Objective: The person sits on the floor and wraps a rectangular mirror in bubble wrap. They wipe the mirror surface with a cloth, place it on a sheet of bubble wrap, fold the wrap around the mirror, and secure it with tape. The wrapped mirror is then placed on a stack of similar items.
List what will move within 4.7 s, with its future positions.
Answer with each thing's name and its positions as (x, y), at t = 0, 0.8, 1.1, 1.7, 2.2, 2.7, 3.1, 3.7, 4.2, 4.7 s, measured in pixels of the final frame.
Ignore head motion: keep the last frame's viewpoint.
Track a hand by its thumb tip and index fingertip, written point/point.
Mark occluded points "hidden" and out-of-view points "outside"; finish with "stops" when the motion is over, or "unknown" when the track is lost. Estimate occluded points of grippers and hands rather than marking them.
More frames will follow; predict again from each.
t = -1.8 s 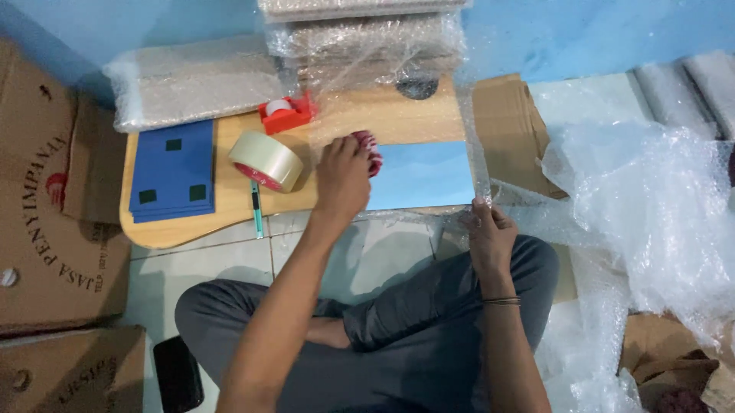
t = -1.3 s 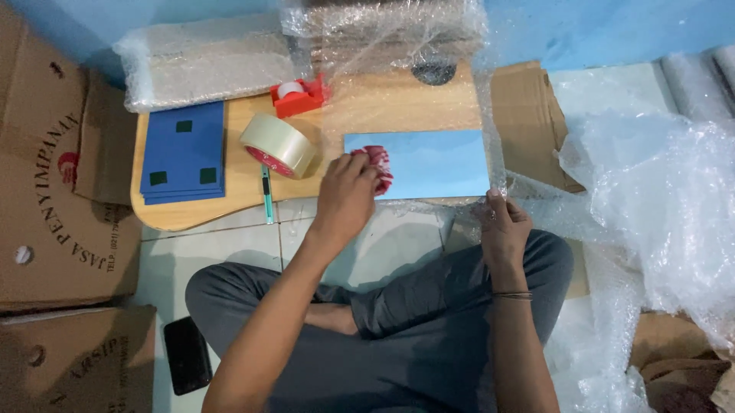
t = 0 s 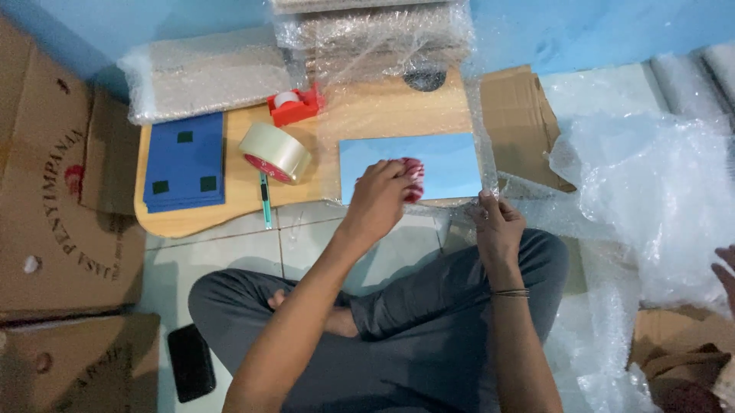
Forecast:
red and white striped cloth: (409, 180) (365, 185) (434, 180) (458, 147) (434, 170) (431, 151) (380, 149) (421, 151) (378, 144) (427, 171)
left hand: (411, 189)/(414, 188) (364, 197)/(366, 196) (431, 188)/(433, 192) (453, 150)/(452, 155) (428, 181)/(434, 181) (429, 163)/(431, 161) (375, 165)/(382, 156) (424, 164)/(428, 154) (374, 152)/(379, 146) (422, 185)/(429, 175)

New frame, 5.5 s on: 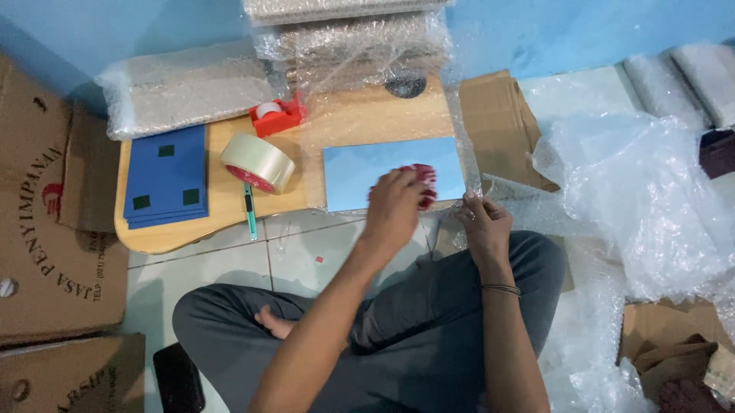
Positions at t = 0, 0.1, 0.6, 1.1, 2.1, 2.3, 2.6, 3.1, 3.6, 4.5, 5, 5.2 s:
red and white striped cloth: (420, 185) (395, 183) (354, 178) (357, 174) (403, 159) (428, 178) (375, 176) (436, 171) (388, 152) (443, 149) (403, 194) (345, 205)
left hand: (422, 195)/(424, 189) (394, 196)/(399, 190) (359, 184)/(361, 180) (360, 183)/(365, 177) (404, 173)/(408, 166) (429, 190)/(431, 184) (378, 188)/(378, 183) (436, 182)/(440, 175) (388, 168)/(390, 159) (445, 162)/(448, 157) (401, 199)/(408, 198) (328, 217)/(339, 204)

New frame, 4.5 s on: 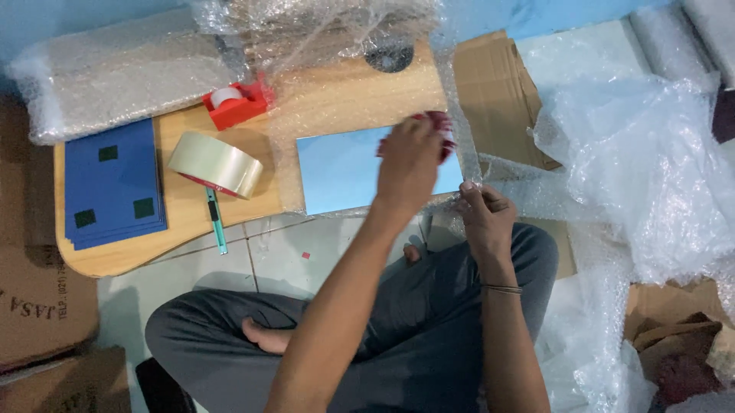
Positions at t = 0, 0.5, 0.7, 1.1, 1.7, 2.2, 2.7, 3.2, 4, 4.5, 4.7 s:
red and white striped cloth: (432, 134) (388, 193) (320, 215) (120, 184) (109, 195) stops
left hand: (435, 149)/(438, 143) (386, 200)/(394, 196) (302, 230)/(313, 215) (128, 192)/(108, 177) (316, 225)/(321, 209) (304, 218)/(321, 211) (296, 213)/(320, 207) (295, 192)/(310, 184) (285, 128)/(293, 120) (296, 138)/(306, 134) (295, 137)/(305, 133)
right hand: (466, 185)/(461, 194) (465, 186)/(462, 195) (467, 189)/(462, 197) (443, 185)/(468, 161) (437, 207)/(419, 143) (438, 204)/(433, 168) (438, 206)/(436, 171) (440, 202)/(450, 132) (484, 118)/(486, 104) (455, 137)/(457, 129) (453, 138)/(452, 130)

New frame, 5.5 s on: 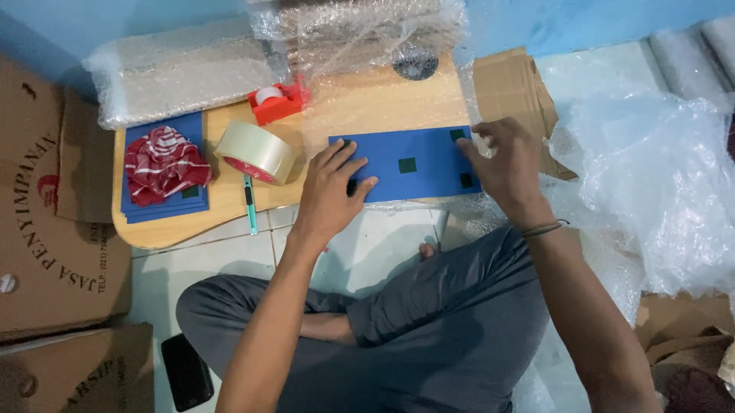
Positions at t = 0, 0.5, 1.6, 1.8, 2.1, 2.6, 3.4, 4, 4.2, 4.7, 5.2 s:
left hand: (376, 179)/(365, 162) (386, 185)/(379, 161) (360, 216)/(355, 197) (385, 209)/(371, 189) (356, 203)/(368, 195) (338, 180)/(339, 169) (390, 206)/(389, 179) (370, 204)/(368, 175) (374, 205)/(373, 171) (282, 114)/(260, 98) (251, 105)/(244, 98)
right hand: (461, 141)/(474, 129) (415, 180)/(418, 149) (460, 190)/(443, 185) (464, 181)/(440, 179) (465, 190)/(446, 184) (481, 174)/(482, 158) (418, 214)/(416, 171) (421, 201)/(415, 173) (414, 193)/(407, 172) (417, 199)/(415, 176) (417, 199)/(416, 178)

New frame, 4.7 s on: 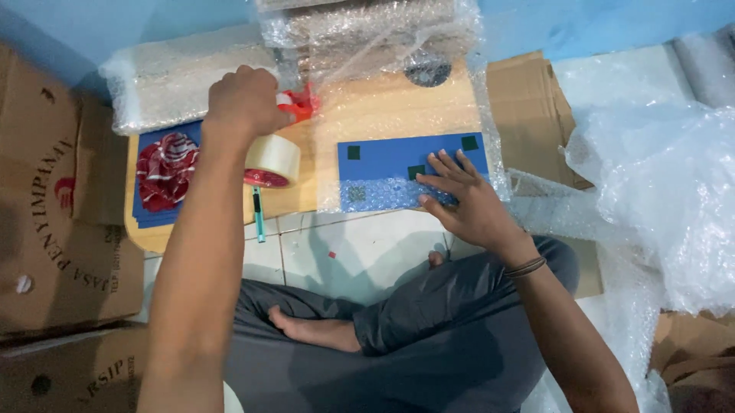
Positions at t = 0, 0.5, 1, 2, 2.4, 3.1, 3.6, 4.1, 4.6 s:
red tape dispenser: (294, 106) (283, 101) (266, 95) (405, 162) stops
left hand: (286, 117)/(265, 101) (256, 108)/(250, 101) (273, 123)/(263, 66) (405, 181)/(405, 150) stops
right hand: (422, 204)/(420, 180) (421, 204)/(421, 182) (422, 204)/(421, 183) (422, 165)/(423, 158) (434, 164)/(436, 169) (445, 166)/(442, 173) (447, 167)/(442, 174) (454, 166)/(447, 176) (448, 168)/(446, 175)

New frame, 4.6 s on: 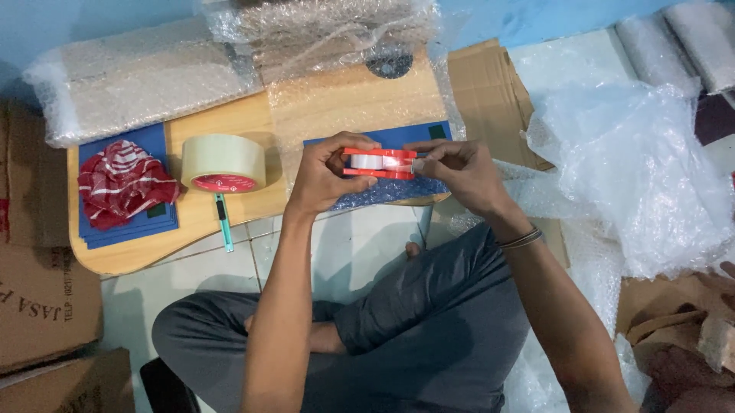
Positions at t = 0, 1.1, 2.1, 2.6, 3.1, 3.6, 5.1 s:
red tape dispenser: (379, 163) (381, 162) (373, 162) (358, 135) (94, 185) (121, 185) (121, 185)
small piece of clear tape: hidden hidden (421, 163) (404, 161) (402, 156) (409, 156) (409, 160)
left hand: (382, 184)/(374, 149) (379, 185)/(371, 146) (374, 185)/(364, 147) (365, 161)/(341, 124) (110, 201)/(68, 185) (133, 209)/(61, 184) (392, 167)/(394, 172)
right hand: (420, 166)/(419, 173) (415, 158)/(418, 172) (429, 152)/(429, 165) (397, 176)/(406, 150) (402, 174)/(397, 147) (407, 164)/(399, 151) (416, 152)/(435, 117)

